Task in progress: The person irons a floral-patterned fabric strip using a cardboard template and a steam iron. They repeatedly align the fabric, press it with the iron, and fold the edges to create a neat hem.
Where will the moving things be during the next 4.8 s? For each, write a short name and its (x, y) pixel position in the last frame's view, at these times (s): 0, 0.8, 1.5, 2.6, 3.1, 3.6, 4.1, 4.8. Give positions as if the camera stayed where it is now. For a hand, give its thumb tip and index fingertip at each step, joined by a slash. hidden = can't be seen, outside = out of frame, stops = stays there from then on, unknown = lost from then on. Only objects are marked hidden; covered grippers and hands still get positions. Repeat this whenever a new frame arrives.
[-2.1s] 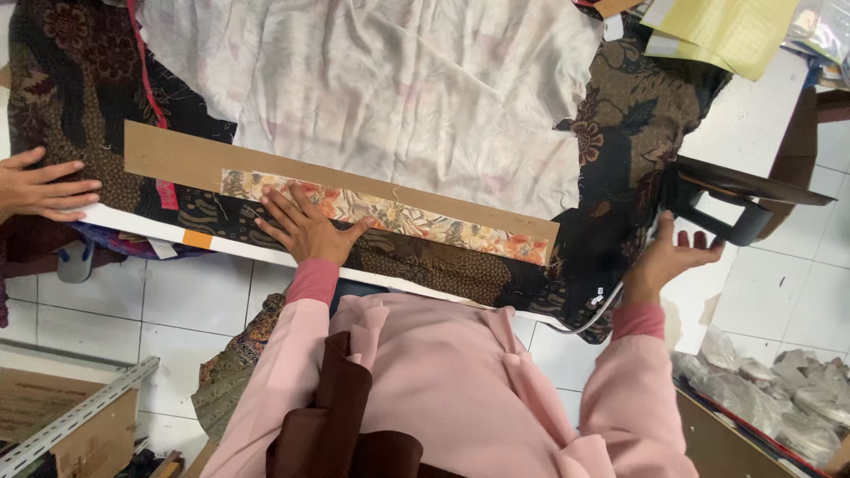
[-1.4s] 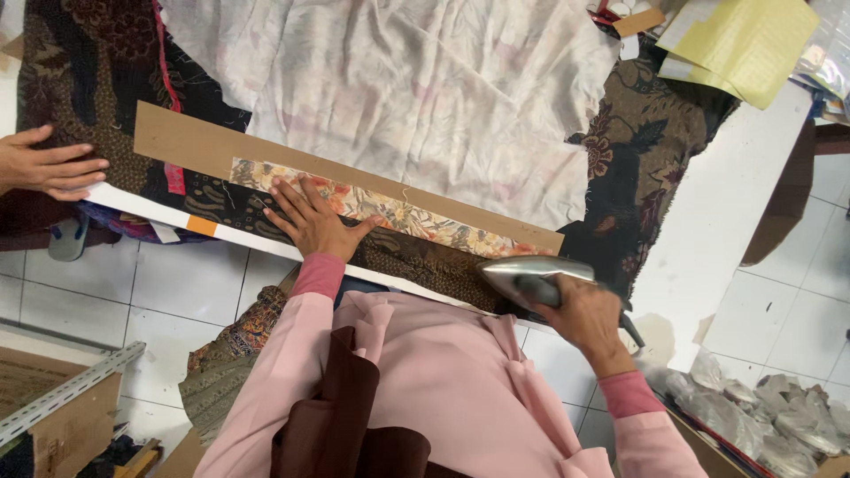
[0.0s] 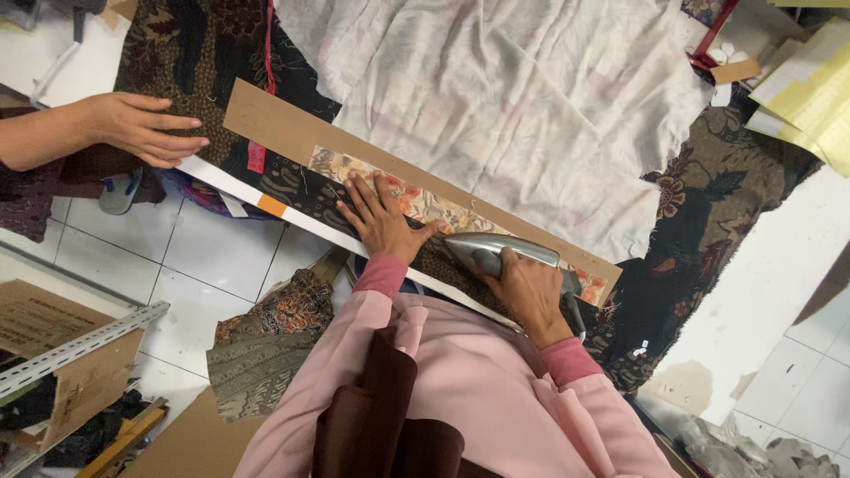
grey steam iron: (511, 259) (489, 238) (450, 212) (395, 181) (384, 166) (407, 184) (376, 161) (477, 223)
left hand: (442, 224)/(373, 172) (394, 205)/(379, 171) (376, 194)/(371, 166) (336, 162)/(331, 142) (329, 147)/(332, 140) (335, 161)/(327, 134) (314, 140)/(322, 127) (358, 174)/(322, 128)
right hand: (482, 272)/(507, 261) (460, 253)/(483, 236) (426, 236)/(444, 211) (380, 214)/(397, 198) (371, 197)/(395, 187) (398, 222)/(421, 210) (356, 191)/(379, 186) (435, 245)/(455, 239)

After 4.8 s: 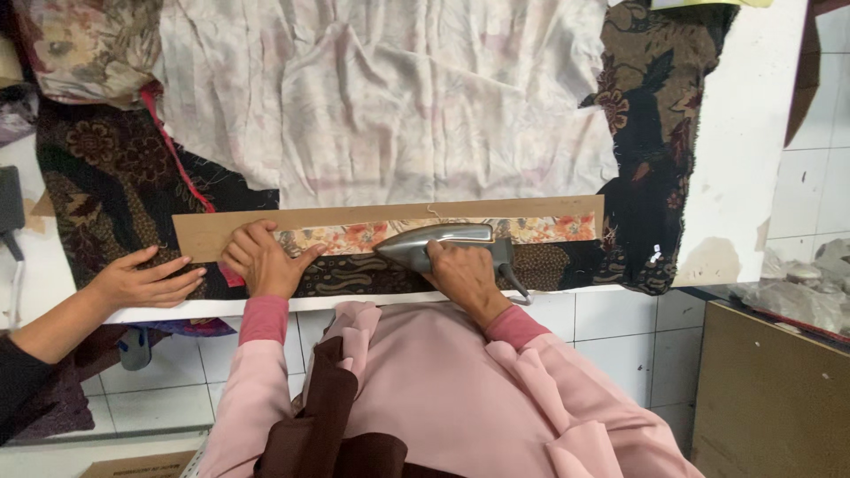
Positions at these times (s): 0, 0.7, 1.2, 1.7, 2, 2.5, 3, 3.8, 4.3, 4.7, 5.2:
grey steam iron: (445, 248) (581, 250) (751, 177) (798, 140) (798, 140) outside (787, 130) (759, 150) stops
long brown cardboard template: (392, 212) (392, 212) (392, 212) (392, 212) (410, 200) (393, 218) (393, 218) (393, 218) (385, 202) (414, 233) (393, 105)
left hand: (322, 246)/(267, 227) (327, 252)/(270, 231) (317, 247)/(269, 230) (322, 264)/(313, 251) (277, 233)/(270, 189) (385, 195)/(390, 168) (347, 209)/(345, 187) (301, 246)/(305, 216) (241, 225)/(246, 205) (243, 250)/(248, 238) (250, 146)/(241, 108)
right hand: (423, 272)/(438, 257) (535, 262)/(553, 245) (731, 151)/(732, 143) (702, 152)/(703, 155) (613, 212)/(618, 191) (721, 173)/(767, 167) (763, 152)/(766, 161) (710, 179)/(739, 179) (599, 213)/(603, 191) (607, 207)/(602, 188) (624, 139)/(645, 106)

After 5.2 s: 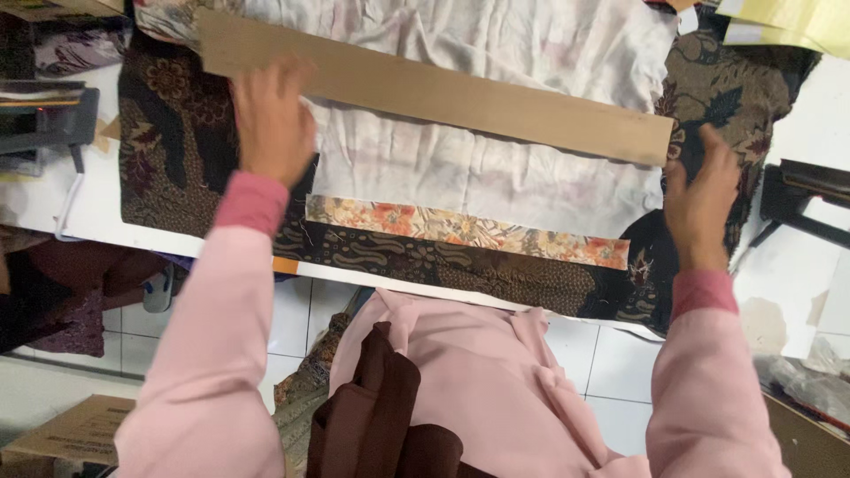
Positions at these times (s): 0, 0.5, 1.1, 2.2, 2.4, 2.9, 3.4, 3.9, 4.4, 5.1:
fabric panel with folded floral hem: (478, 166) (481, 168) (474, 167) (477, 144) (476, 145) (487, 142) (489, 165) (482, 171) stops
left hand: (300, 111)/(299, 75) (374, 237)/(377, 227) (365, 222)/(370, 214) (328, 141)/(327, 137) (329, 139)/(328, 134) (319, 111)/(336, 122) (322, 199)/(326, 196) (309, 220)/(327, 216) (402, 233)/(393, 193) (411, 222)/(393, 179)
right hand: (671, 166)/(698, 134) (510, 286)/(527, 238) (528, 263)/(540, 240) (631, 199)/(630, 195) (638, 191)/(633, 190) (631, 184)/(628, 182) (617, 255)/(619, 243) (623, 272)/(618, 255) (530, 281)/(559, 240) (517, 283)/(539, 236)

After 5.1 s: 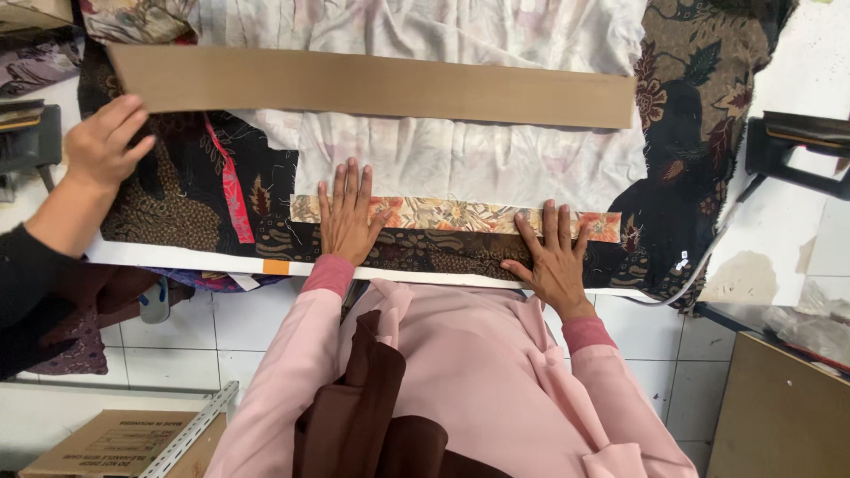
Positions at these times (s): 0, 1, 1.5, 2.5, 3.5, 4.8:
fabric panel with folded floral hem: (458, 153) (458, 153) (458, 153) (461, 118) (454, 135) (467, 131)
left hand: (389, 211)/(366, 167) (286, 218)/(267, 202) (298, 231)/(269, 229) (323, 218)/(324, 222) (301, 215)/(306, 203) (259, 128)/(213, 109)
right hand: (501, 265)/(521, 215) (512, 257)/(558, 209) (513, 253)/(560, 207) (499, 254)/(522, 214) (506, 246)/(520, 222) (537, 244)/(548, 230)

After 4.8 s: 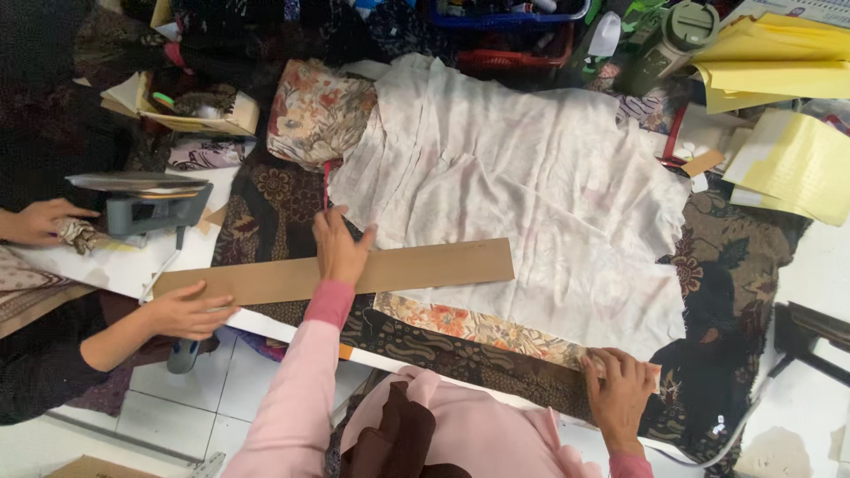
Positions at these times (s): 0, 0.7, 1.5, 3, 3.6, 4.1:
fabric panel with folded floral hem: (531, 259) (513, 254) (513, 254) (525, 273) (503, 284) (503, 284)
stack of whitish fabric panels: (505, 153) (505, 141) (563, 137) (318, 103) stops
brown pencil: hidden hidden hidden (613, 127) (631, 132) (584, 148)
left hand: (373, 229)/(344, 209) (412, 188)/(395, 181) (462, 180)/(459, 134) (457, 315)/(457, 306) (444, 331)/(431, 332) (451, 312)/(447, 317)
right hand: (584, 363)/(593, 352) (500, 255)/(506, 242) (513, 92)/(503, 92) (621, 374)/(616, 371) (597, 141)/(614, 135) (668, 127)/(674, 118)

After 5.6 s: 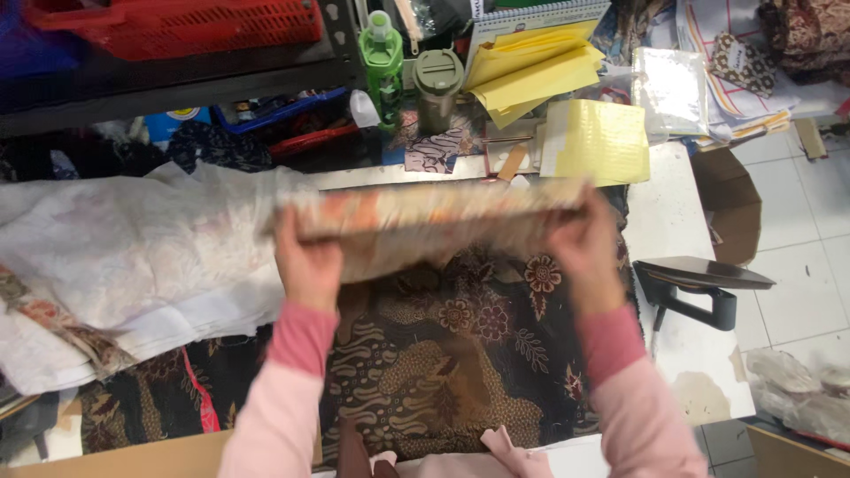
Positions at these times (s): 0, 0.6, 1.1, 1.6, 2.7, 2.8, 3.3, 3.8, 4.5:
fabric panel with folded floral hem: (438, 228) (471, 156) (464, 208) (474, 203) (472, 204) (471, 180) (484, 143) (463, 192) (474, 248)
left hand: (285, 207)/(291, 201) (310, 225)/(310, 222) (352, 265)/(339, 265) (346, 277)/(335, 271) (357, 233)/(362, 235) (338, 197)/(344, 194) (336, 192)/(330, 187) (357, 254)/(351, 252) (359, 318)/(355, 316)
right hand: (587, 187)/(576, 179) (615, 195)/(622, 183) (576, 237)/(580, 232) (576, 235)/(583, 229) (596, 212)/(592, 209) (609, 178)/(605, 175) (658, 155)/(668, 154) (584, 226)/(603, 227) (627, 294)/(629, 285)

